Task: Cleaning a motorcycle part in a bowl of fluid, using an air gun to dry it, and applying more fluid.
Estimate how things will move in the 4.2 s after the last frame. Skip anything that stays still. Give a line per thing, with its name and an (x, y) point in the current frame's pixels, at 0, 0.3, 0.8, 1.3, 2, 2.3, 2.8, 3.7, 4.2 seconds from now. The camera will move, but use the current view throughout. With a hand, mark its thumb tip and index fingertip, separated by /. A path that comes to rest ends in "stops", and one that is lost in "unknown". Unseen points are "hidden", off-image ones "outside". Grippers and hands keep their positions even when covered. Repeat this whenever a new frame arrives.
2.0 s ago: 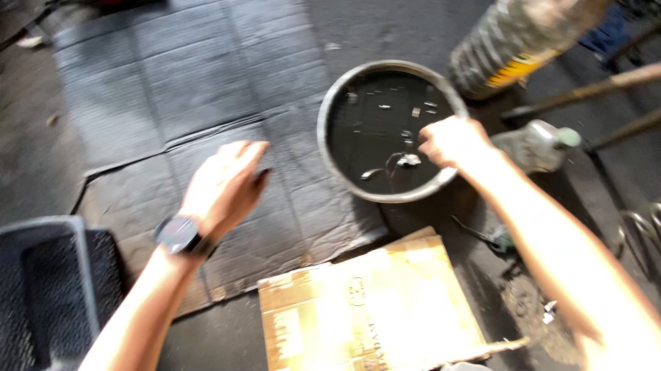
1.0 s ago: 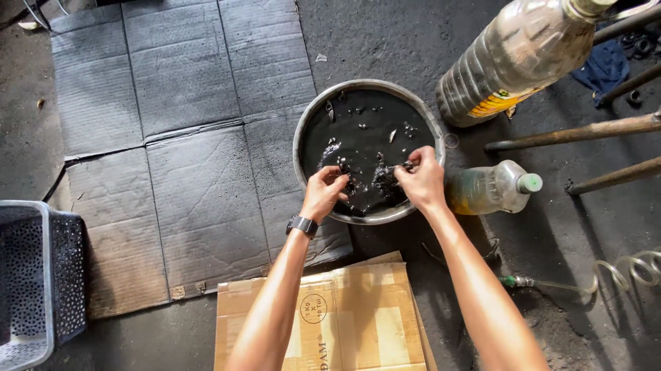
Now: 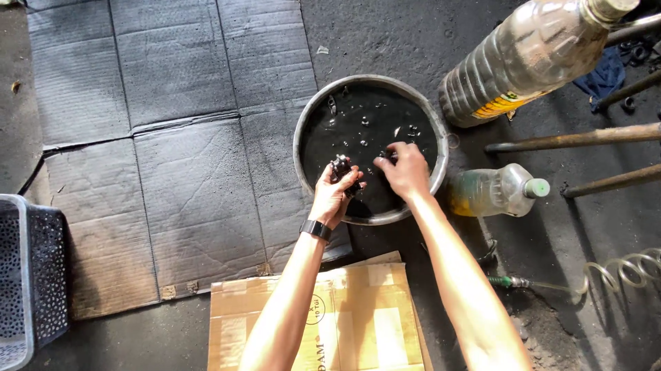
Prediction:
bunch of small dark metal engine parts: (345, 173) (338, 175) (340, 176) (340, 176) (361, 161) (361, 162) (360, 159) (354, 161) (355, 165)
left hand: (353, 173)/(348, 162) (344, 169)/(343, 161) (347, 172)/(345, 163) (350, 174)/(345, 162) (367, 158)/(368, 151) (368, 159)/(365, 148) (368, 159)/(368, 150) (359, 158)/(359, 147) (358, 160)/(358, 150)
right hand: (381, 157)/(393, 147) (388, 167)/(391, 156) (397, 139)/(399, 133) (406, 139)/(407, 140) (393, 139)/(401, 125) (412, 134)/(421, 121) (391, 143)/(394, 146) (379, 117)/(379, 109) (404, 128)/(408, 124)

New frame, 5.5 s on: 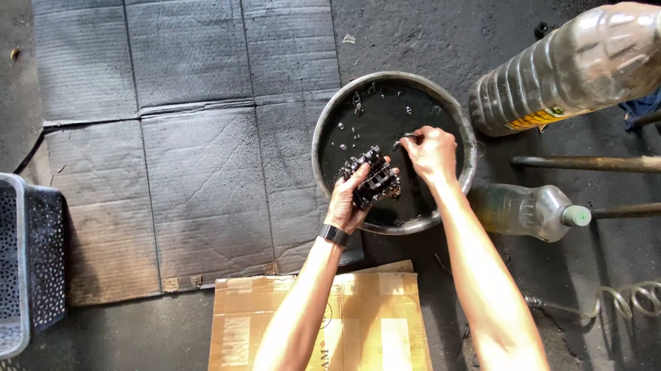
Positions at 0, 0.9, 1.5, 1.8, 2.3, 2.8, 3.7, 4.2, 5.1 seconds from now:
bunch of small dark metal engine parts: (372, 177) (384, 183) (396, 170) (376, 170) (370, 168) (365, 176) (358, 139) (351, 171) (372, 179)
left hand: (363, 165)/(379, 155) (369, 168)/(387, 164) (386, 149)/(401, 158) (339, 142)/(382, 148) (329, 145)/(378, 141) (326, 151)/(377, 151) (309, 112)/(368, 104) (311, 147)/(358, 141) (325, 154)/(385, 161)
right hand: (402, 140)/(415, 133) (406, 176)/(407, 157) (379, 189)/(407, 149) (408, 144)/(418, 127) (426, 131)/(428, 124) (439, 141)/(440, 132) (350, 173)/(355, 163) (443, 142)/(436, 143) (358, 205)/(400, 149)

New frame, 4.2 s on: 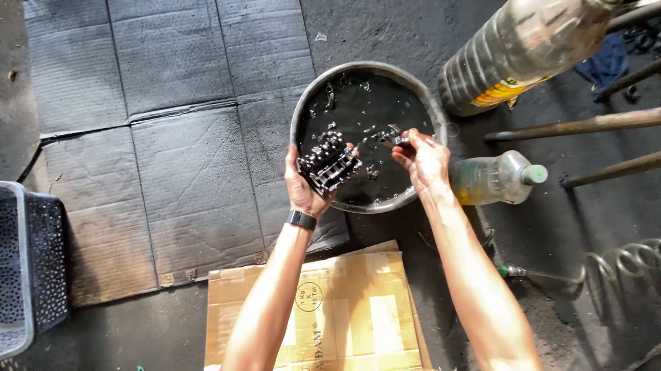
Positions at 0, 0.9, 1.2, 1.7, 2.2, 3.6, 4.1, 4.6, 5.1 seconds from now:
bunch of small dark metal engine parts: (328, 163) (350, 169) (363, 170) (361, 161) (360, 156) (375, 160) (359, 148) (334, 125) (217, 165)
green air blow gun with coiled hose: (501, 270) (501, 270) (501, 270) (501, 270) (501, 270) (501, 270) (471, 268) (476, 297) (304, 242)
left hand: (288, 143)/(333, 134) (303, 149)/(359, 151) (355, 144)/(369, 149) (359, 159)/(363, 150) (355, 149)/(361, 149) (374, 161)/(366, 145) (367, 174)/(354, 125) (344, 161)/(324, 88) (246, 186)/(198, 143)
right hand: (412, 130)/(407, 131) (339, 196)/(373, 139) (363, 183)/(373, 145) (373, 172)/(371, 151) (368, 188)/(372, 149) (364, 181)/(375, 166) (474, 279)/(473, 269) (490, 301)/(492, 293) (309, 255)/(313, 252)

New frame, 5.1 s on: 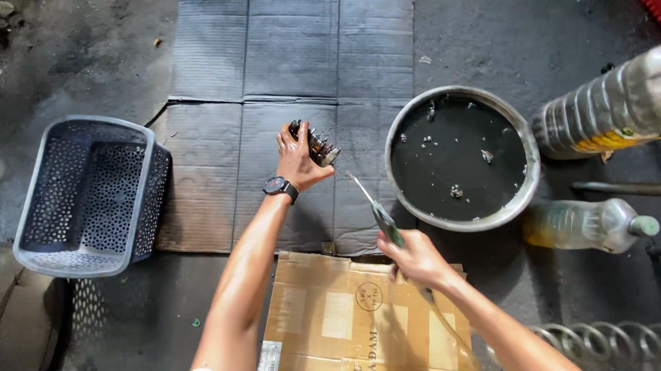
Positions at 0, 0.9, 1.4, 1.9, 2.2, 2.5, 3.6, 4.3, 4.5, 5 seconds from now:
bunch of small dark metal engine parts: (314, 144) (317, 142) (318, 144) (321, 148) (309, 145) (304, 143) (307, 139) (326, 138) (324, 139) (314, 140)
green air blow gun with coiled hose: (387, 225) (350, 191) (342, 184) (341, 177) (344, 183) (349, 187) (366, 256) stops
left hand: (331, 170)/(306, 122) (332, 166)/(305, 119) (340, 169)/(304, 116) (346, 174)/(305, 119) (326, 166)/(291, 122) (320, 163)/(290, 124) (301, 129)/(308, 133) (321, 127)/(327, 128) (319, 127)/(327, 129) (311, 131)/(320, 132)
right hand: (380, 242)/(379, 243) (353, 211)/(356, 219) (343, 201)/(345, 211) (340, 194)/(341, 205) (349, 195)/(350, 205) (352, 206)/(354, 212) (329, 174)/(337, 141) (321, 163)/(324, 153) (315, 163)/(320, 149) (313, 153)/(317, 131)

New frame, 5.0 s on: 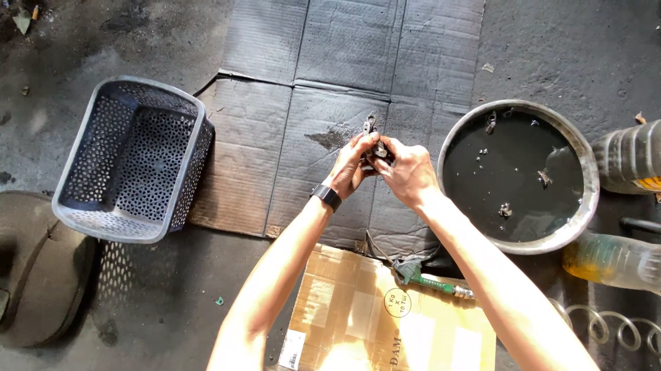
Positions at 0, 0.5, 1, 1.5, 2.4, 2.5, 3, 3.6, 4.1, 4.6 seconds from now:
bunch of small dark metal engine parts: (374, 145) (375, 147) (347, 148) (350, 135) (350, 135) (349, 135) (340, 134) (344, 132) (345, 146) (349, 147)
green air blow gun with coiled hose: (409, 272) (409, 272) (404, 274) (436, 229) (401, 193) (410, 193) (419, 205) (409, 204) (411, 206) (391, 196)
left hand: (373, 135)/(378, 136) (376, 139)/(375, 132) (366, 153)/(344, 130) (364, 159)/(349, 113) (367, 162)/(346, 114) (366, 160)/(344, 114) (360, 148)/(330, 113) (361, 139)/(327, 117) (355, 125)/(348, 135) (359, 125)/(356, 141)
right hand: (372, 159)/(380, 136) (378, 166)/(379, 141) (420, 289)/(419, 271) (425, 243)/(438, 234) (389, 204)/(406, 223) (396, 204)/(412, 227) (407, 215)/(419, 228) (402, 214)/(410, 227) (404, 215)/(418, 228) (388, 207)/(405, 215)

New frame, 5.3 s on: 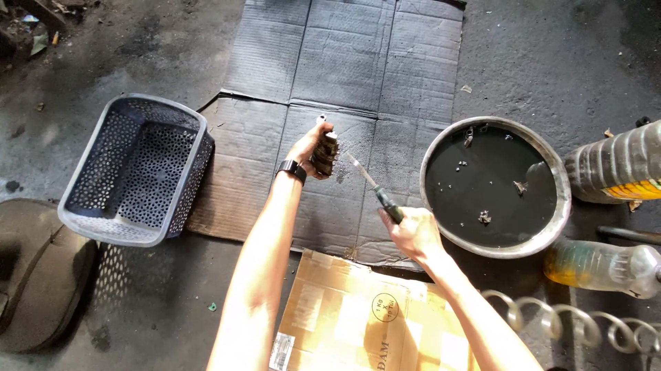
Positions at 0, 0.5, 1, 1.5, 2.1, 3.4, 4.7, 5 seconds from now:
bunch of small dark metal engine parts: (325, 150) (324, 152) (328, 152) (330, 151) (325, 146) (332, 150) (353, 150) (347, 151)
green air blow gun with coiled hose: (389, 205) (390, 190) (385, 179) (380, 189) (377, 207) (385, 183) (387, 167) (408, 201)
left hand: (334, 123)/(328, 141) (333, 147)/(324, 136) (337, 148)/(332, 136) (335, 144)/(337, 142) (322, 131)/(329, 144) (328, 140)/(339, 134) (360, 181)/(345, 120) (358, 177)/(346, 125)
right hand: (380, 213)/(393, 224) (380, 201)/(395, 215) (375, 189)/(390, 202) (373, 201)/(387, 213) (370, 218)/(393, 230) (376, 193)/(392, 206) (377, 179)/(388, 201) (399, 216)/(413, 238)

